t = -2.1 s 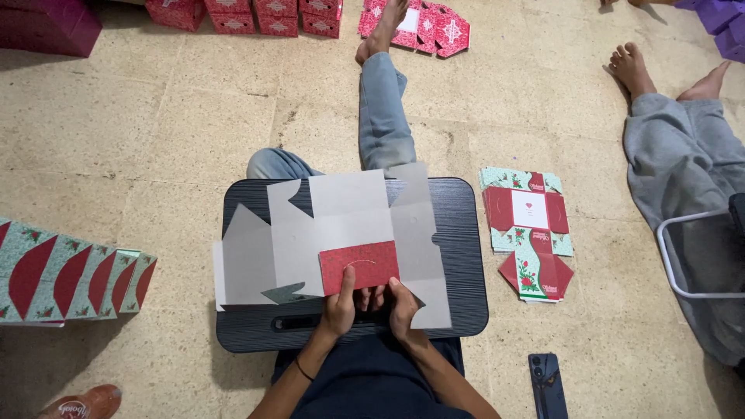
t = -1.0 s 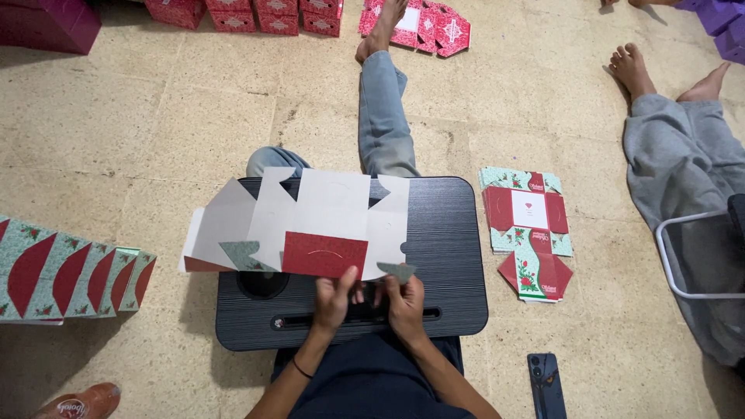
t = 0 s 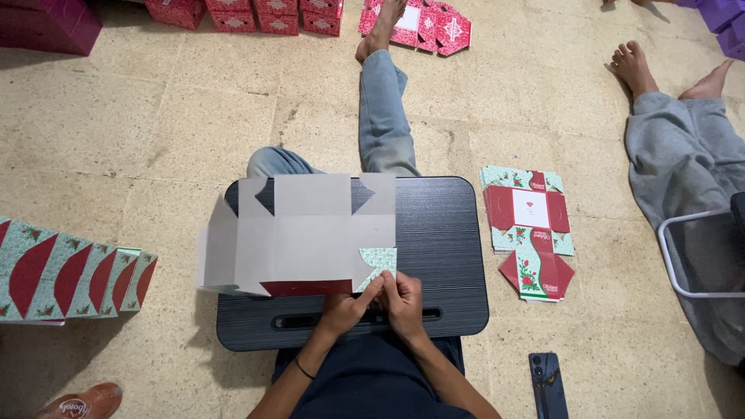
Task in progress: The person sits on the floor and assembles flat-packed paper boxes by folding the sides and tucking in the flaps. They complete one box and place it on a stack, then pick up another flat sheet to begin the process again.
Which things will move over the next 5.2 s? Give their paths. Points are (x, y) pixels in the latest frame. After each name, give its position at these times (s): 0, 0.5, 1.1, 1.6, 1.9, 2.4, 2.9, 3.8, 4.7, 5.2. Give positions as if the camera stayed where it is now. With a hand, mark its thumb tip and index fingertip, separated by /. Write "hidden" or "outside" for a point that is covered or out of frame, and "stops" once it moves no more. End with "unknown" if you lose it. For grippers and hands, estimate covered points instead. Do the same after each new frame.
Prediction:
red and mint floral paper box: (300, 239) (308, 233) (343, 222) (384, 216) (386, 219) (387, 219) (372, 217) (385, 218) (426, 260) (431, 269)
left hand: (384, 277)/(374, 293) (384, 276)/(378, 285) (379, 277)/(375, 283) (366, 266)/(369, 270) (369, 272)/(343, 239) (366, 270)/(352, 232) (342, 267)/(312, 222) (348, 286)/(340, 260) (360, 307)/(346, 316) (377, 275)/(365, 304)
right hand: (384, 271)/(381, 299) (384, 270)/(377, 272) (403, 257)/(391, 267) (381, 266)/(370, 289) (390, 267)/(383, 283) (417, 265)/(465, 240) (427, 279)/(410, 255) (388, 276)/(403, 283) (359, 296)/(371, 324) (374, 275)/(373, 307)

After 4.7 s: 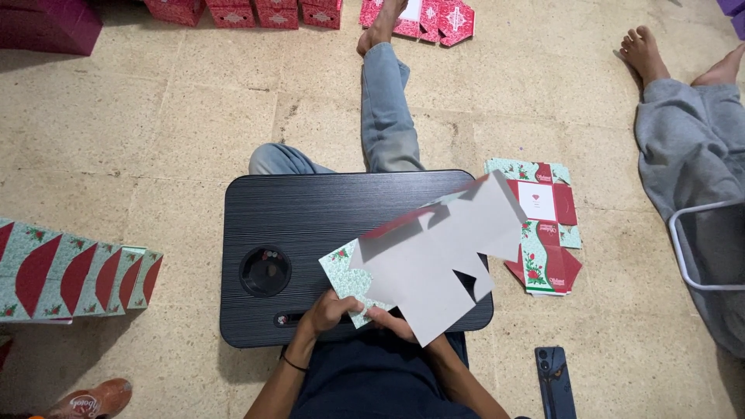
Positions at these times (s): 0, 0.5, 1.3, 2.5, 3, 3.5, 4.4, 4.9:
red and mint floral paper box: (428, 256) (433, 265) (430, 263) (432, 257) (434, 259) (437, 258) (441, 247) (429, 253)
left hand: (362, 303)/(348, 313) (378, 272)/(367, 301) (374, 267)/(359, 306) (369, 264)/(357, 299) (357, 258)/(354, 281) (361, 261)/(360, 284) (375, 269)/(369, 299) (384, 285)/(383, 285)
right hand: (360, 293)/(374, 321) (375, 272)/(375, 304) (393, 271)/(387, 295) (381, 286)/(377, 303) (409, 299)/(378, 299) (423, 324)/(376, 290) (404, 271)/(391, 278) (390, 274)/(385, 302)

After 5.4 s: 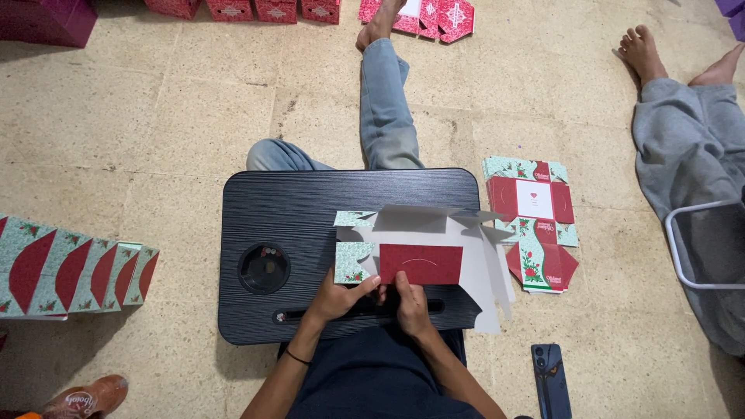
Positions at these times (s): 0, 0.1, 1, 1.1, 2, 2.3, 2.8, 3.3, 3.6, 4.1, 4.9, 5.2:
red and mint floral paper box: (425, 253) (422, 253) (414, 257) (414, 257) (399, 259) (391, 257) (377, 257) (372, 258) (367, 247) (365, 235) (355, 250) (352, 249)
left hand: (379, 284)/(376, 270) (377, 284)/(372, 267) (386, 282)/(381, 286) (383, 276)/(373, 293) (385, 296)/(378, 280) (379, 286)/(374, 270) (380, 278)/(381, 283) (384, 285)/(382, 279) (362, 269)/(359, 282) (355, 257)/(359, 281) (379, 275)/(379, 292) (378, 274)/(379, 292)
right hand: (398, 271)/(377, 297) (395, 272)/(376, 296) (409, 268)/(388, 296) (412, 270)/(386, 297) (409, 276)/(390, 299) (415, 277)/(384, 294) (390, 273)/(382, 288) (386, 280)/(380, 295) (373, 286)/(376, 289) (394, 288)/(379, 290) (398, 270)/(381, 294) (401, 275)/(378, 289)

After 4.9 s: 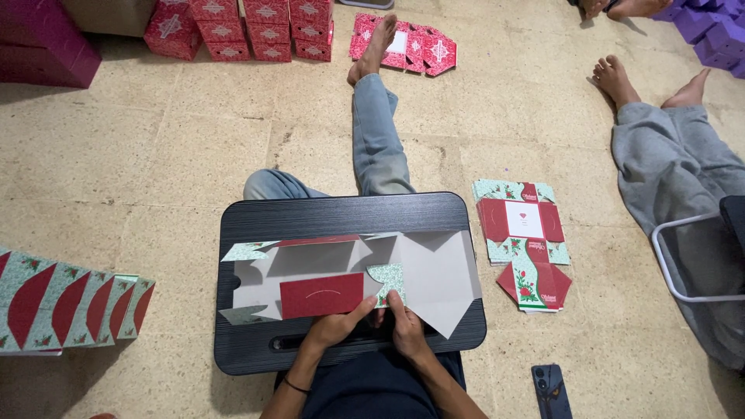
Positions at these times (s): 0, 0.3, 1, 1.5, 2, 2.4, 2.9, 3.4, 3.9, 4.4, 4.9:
red and mint floral paper box: (349, 276) (347, 274) (331, 291) (334, 289) (334, 281) (339, 272) (334, 267) (334, 276) (334, 276) (330, 276) (327, 279)
left hand: (373, 300)/(374, 317) (372, 299)/(374, 316) (375, 297)/(372, 324) (368, 290)/(368, 308) (369, 293)/(358, 321) (360, 291)/(364, 301) (353, 286)/(358, 304) (367, 296)/(378, 292) (368, 298)/(371, 293) (370, 295)/(378, 321) (373, 298)/(377, 310)
right hand: (393, 294)/(376, 319) (396, 299)/(374, 314) (380, 297)/(378, 318) (381, 294)/(377, 321) (380, 295)/(377, 325) (373, 310)/(374, 322) (380, 299)/(374, 291) (379, 295)/(376, 322) (389, 293)/(374, 317) (395, 293)/(373, 319) (400, 293)/(376, 314)

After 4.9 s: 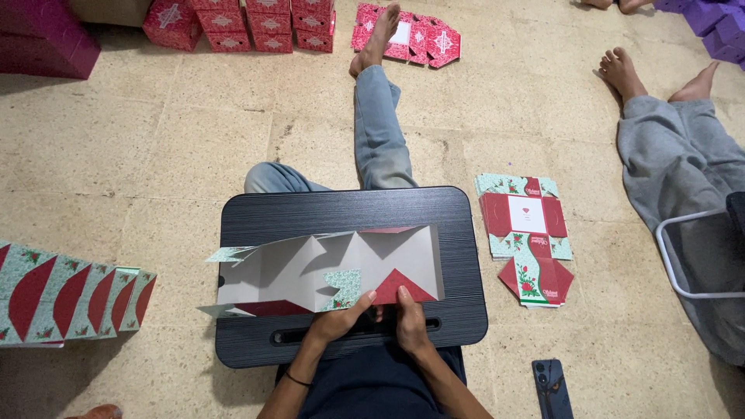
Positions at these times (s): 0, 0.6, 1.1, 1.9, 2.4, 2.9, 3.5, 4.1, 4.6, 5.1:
red and mint floral paper box: (328, 274) (314, 279) (307, 272) (297, 272) (300, 268) (314, 260) (376, 275) (355, 238) (325, 231) (321, 241)
left hand: (374, 293)/(379, 305) (376, 297)/(383, 303) (373, 291)/(381, 313) (373, 297)/(369, 304) (379, 308)/(383, 297) (376, 320)/(366, 310) (361, 368)/(363, 334) (275, 264)/(264, 247) (259, 273)/(255, 276) (336, 275)/(340, 269)
right hand: (402, 288)/(378, 309) (400, 286)/(378, 311) (397, 285)/(377, 311) (388, 287)/(387, 316) (391, 287)/(391, 311) (410, 282)/(403, 300) (415, 284)/(385, 286) (360, 316)/(353, 304) (426, 253)/(438, 222) (423, 269)/(413, 268)

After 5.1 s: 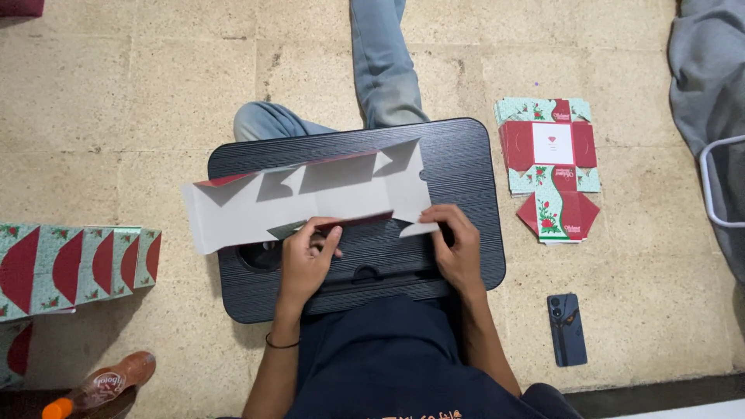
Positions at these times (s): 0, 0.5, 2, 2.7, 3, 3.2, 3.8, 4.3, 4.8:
red and mint floral paper box: (314, 196) (332, 198) stops
left hand: (335, 232)/(339, 224) (375, 226)/(368, 229) (378, 233)/(368, 231) stops
right hand: (432, 220)/(420, 220) (435, 219)/(438, 215) (428, 231)/(435, 233) (439, 236)/(441, 236) (435, 236)/(438, 239) (438, 235)/(440, 241) (435, 236)/(440, 236) (431, 234)/(439, 229) (415, 237)/(426, 238)

